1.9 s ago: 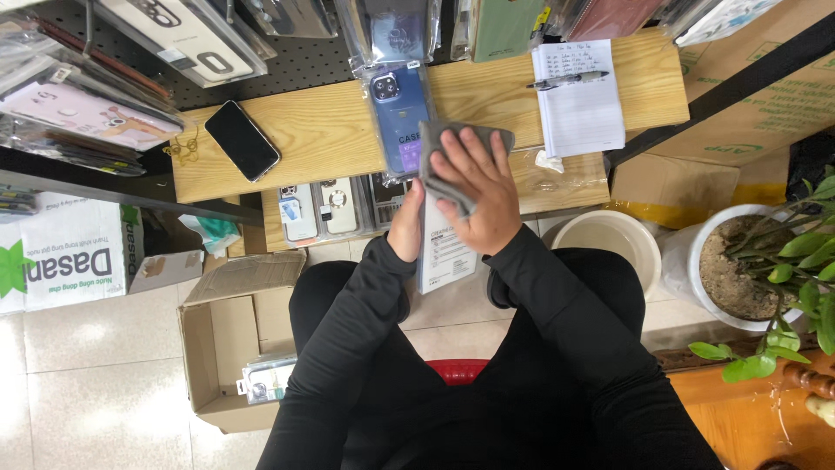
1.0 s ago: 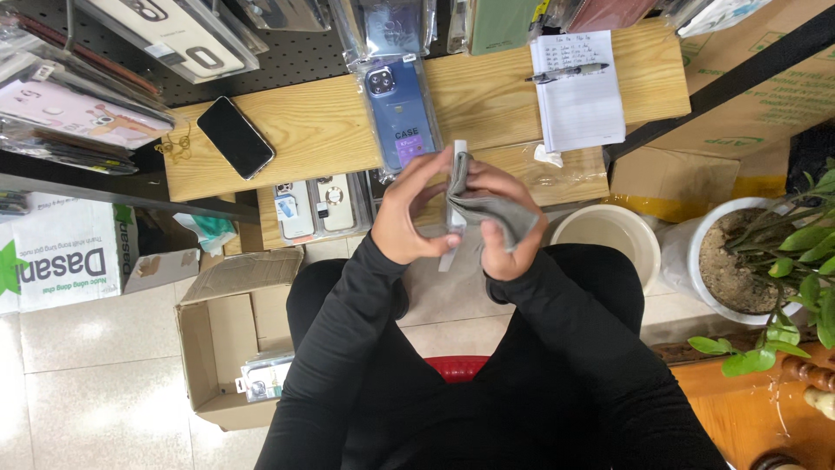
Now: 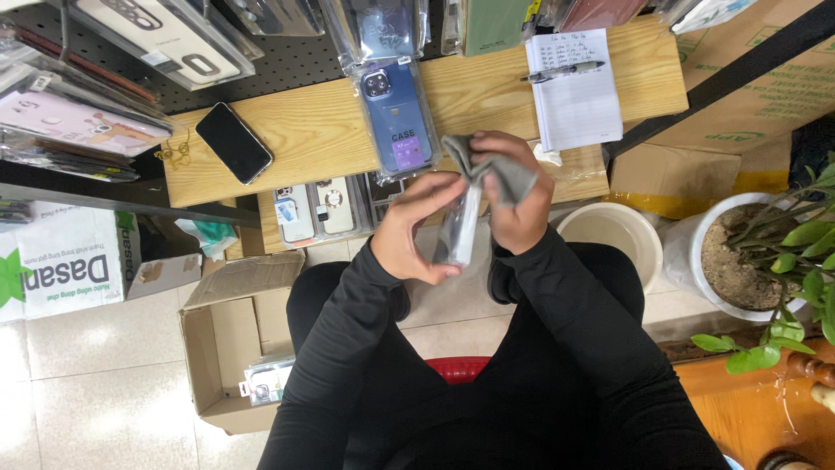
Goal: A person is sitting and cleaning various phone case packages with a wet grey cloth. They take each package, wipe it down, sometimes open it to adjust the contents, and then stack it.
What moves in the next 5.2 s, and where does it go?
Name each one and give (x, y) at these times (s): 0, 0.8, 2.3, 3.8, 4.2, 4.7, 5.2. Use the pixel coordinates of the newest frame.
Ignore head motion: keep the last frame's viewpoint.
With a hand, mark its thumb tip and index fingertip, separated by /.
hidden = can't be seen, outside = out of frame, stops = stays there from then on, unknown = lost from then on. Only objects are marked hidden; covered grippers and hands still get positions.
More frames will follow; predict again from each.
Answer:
white IRIS phone case package: (461, 225) (451, 219) (409, 172) (397, 166) (406, 194) (421, 224) (368, 187)
grey cleaning cloth: (493, 167) (487, 173) (480, 195) (451, 197) (494, 173) (425, 183) (393, 251)
white plastic hanger hook: hidden (475, 202) (428, 146) (419, 134) (420, 133) (422, 131) (332, 104)
left hand: (460, 283)/(464, 186) (467, 258)/(456, 172) (440, 198)/(390, 140) (427, 195)/(367, 133) (404, 185)/(388, 133) (390, 175)/(428, 165) (304, 154)/(365, 123)
right hand: (492, 177)/(476, 165) (515, 188)/(470, 157) (490, 194)/(499, 168) (446, 215)/(432, 188) (541, 165)/(538, 163) (407, 248)/(392, 193) (385, 310)/(355, 273)

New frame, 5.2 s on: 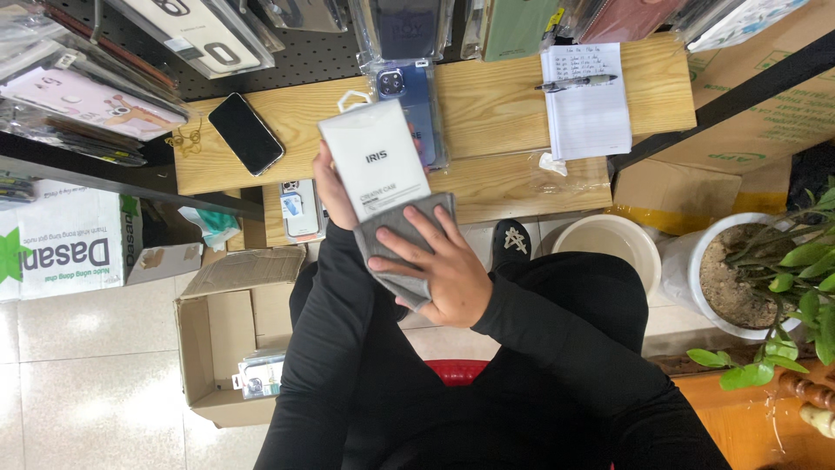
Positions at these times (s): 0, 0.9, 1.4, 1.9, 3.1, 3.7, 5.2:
white IRIS phone case package: (384, 184) (392, 188) (418, 203) (419, 217) (419, 229) (407, 228) (417, 225)
grey cleaning cloth: (407, 248) (499, 127) stops
white plastic hanger hook: (354, 101) (373, 104) (420, 118) (444, 139) (451, 151) (445, 153) (441, 148)
left hand: (323, 148)/(385, 121) (339, 145)/(391, 126) (379, 151)/(425, 144) (400, 166)/(447, 171) (414, 168)/(457, 180) (404, 163)/(458, 183) (400, 165)/(453, 181)
right hand: (395, 307)/(368, 268) (514, 134)/(514, 143) (464, 159)/(469, 125) (455, 171)/(453, 164) (476, 170)/(459, 169) (452, 195)/(449, 177) (459, 182)/(452, 174)

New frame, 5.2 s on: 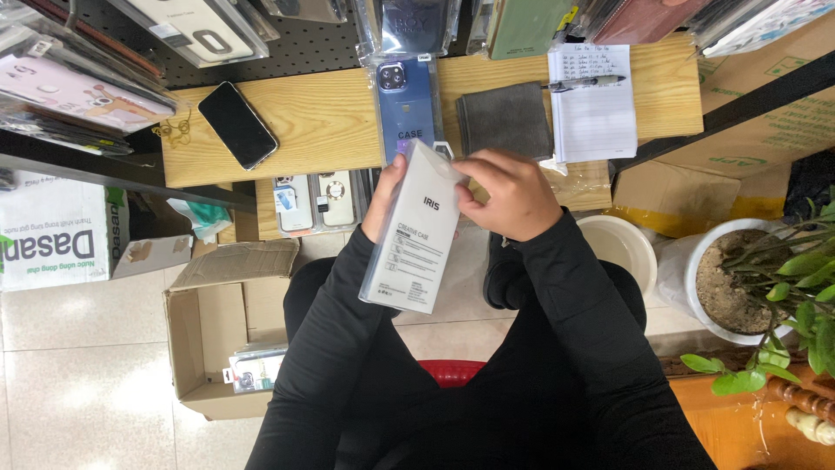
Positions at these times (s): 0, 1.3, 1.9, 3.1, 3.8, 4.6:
white IRIS phone case package: (415, 228) (417, 234) (427, 238) (435, 226) (441, 217) (436, 229)
white plastic hanger hook: (442, 149) (451, 155) hidden (456, 175) (460, 186) (442, 176)
left hand: (399, 165)/(454, 183) (416, 165)/(457, 187) (423, 205)/(460, 154) (450, 250)/(455, 162) (459, 254)/(460, 169) (434, 181)/(438, 167)
right hand: (461, 185)/(454, 177) (473, 175)/(462, 190) (496, 155)/(497, 156) (469, 180)/(486, 134) (476, 183)/(489, 131) (472, 183)/(465, 156)

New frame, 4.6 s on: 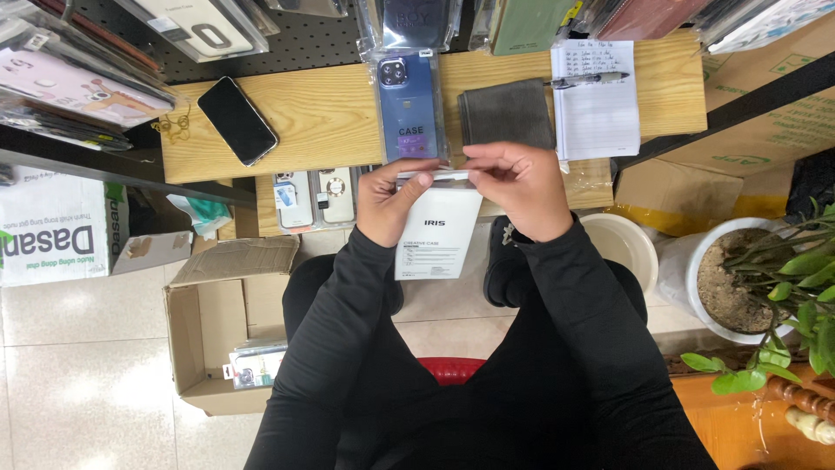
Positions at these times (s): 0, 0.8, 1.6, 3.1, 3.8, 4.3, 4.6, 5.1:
white IRIS phone case package: (437, 228) (440, 226) (441, 228) (419, 173) (392, 126) stops
white plastic hanger hook: (444, 175) (450, 186) (448, 185) (477, 123) (444, 163) (424, 167) stops
left hand: (436, 180)/(440, 165) (431, 187)/(445, 185) (426, 177)/(441, 188) (356, 130)/(370, 128) (377, 158)/(413, 150) (429, 168)/(428, 157) (428, 180)/(423, 148) (431, 189)/(425, 153)
right hand: (474, 182)/(467, 155) (477, 189)/(462, 170) (471, 192)/(465, 166) (496, 146)/(498, 147) (477, 181)/(472, 183) (443, 191)/(441, 203) (511, 147)/(508, 165) (514, 143)/(517, 157)

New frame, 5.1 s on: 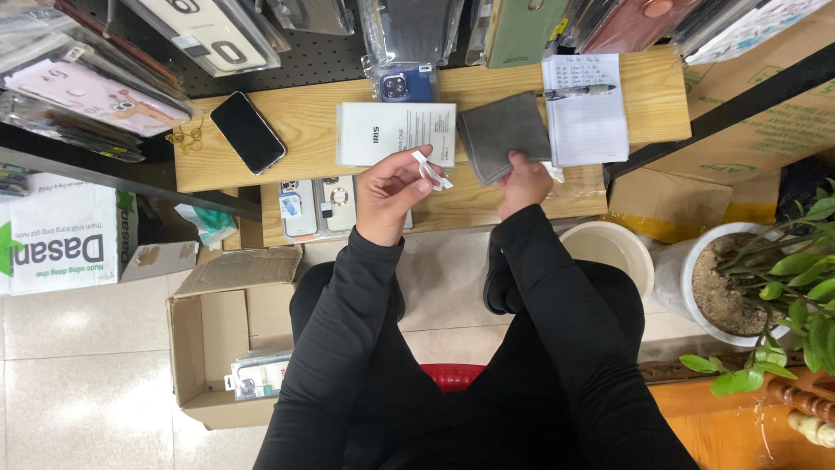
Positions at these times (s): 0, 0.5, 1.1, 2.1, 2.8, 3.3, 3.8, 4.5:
grey cleaning cloth: (504, 136) (485, 176) (470, 184) (475, 205) (481, 177) (460, 187) (481, 188) (479, 177)
white plastic hanger hook: (432, 170) (447, 171) (464, 165) (448, 182) (440, 177) (437, 186) (429, 164) (453, 181)
left hand: (433, 189)/(428, 155) (450, 192)/(445, 151) (468, 190)/(450, 175) (459, 215)/(450, 191) (443, 200)/(442, 184) (448, 218)/(441, 194) (446, 194)/(433, 168) (475, 215)/(462, 182)
right hand: (511, 151)/(513, 163) (486, 160)/(502, 111) (489, 156)/(482, 152) (462, 187)/(452, 158) (492, 169)/(497, 147) (497, 194)/(473, 154) (478, 177)/(475, 174) (463, 172)/(466, 172)

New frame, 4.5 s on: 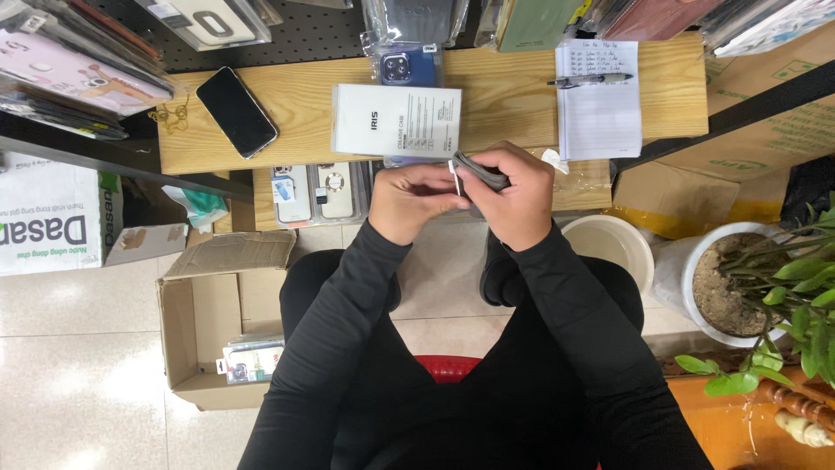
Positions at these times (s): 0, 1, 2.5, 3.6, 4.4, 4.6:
grey cleaning cloth: (484, 178) (480, 189) (496, 204) (496, 192) stops
left hand: (477, 215)/(465, 179) (468, 211)/(453, 175) (472, 210)/(464, 187) (463, 202)/(448, 171) (466, 199)/(455, 174) (466, 203)/(457, 176)
right hand: (466, 170)/(469, 171) (462, 184)/(466, 186) (466, 203)/(472, 204) (480, 171)/(474, 169) (476, 182)/(467, 180) (470, 181)/(467, 182)

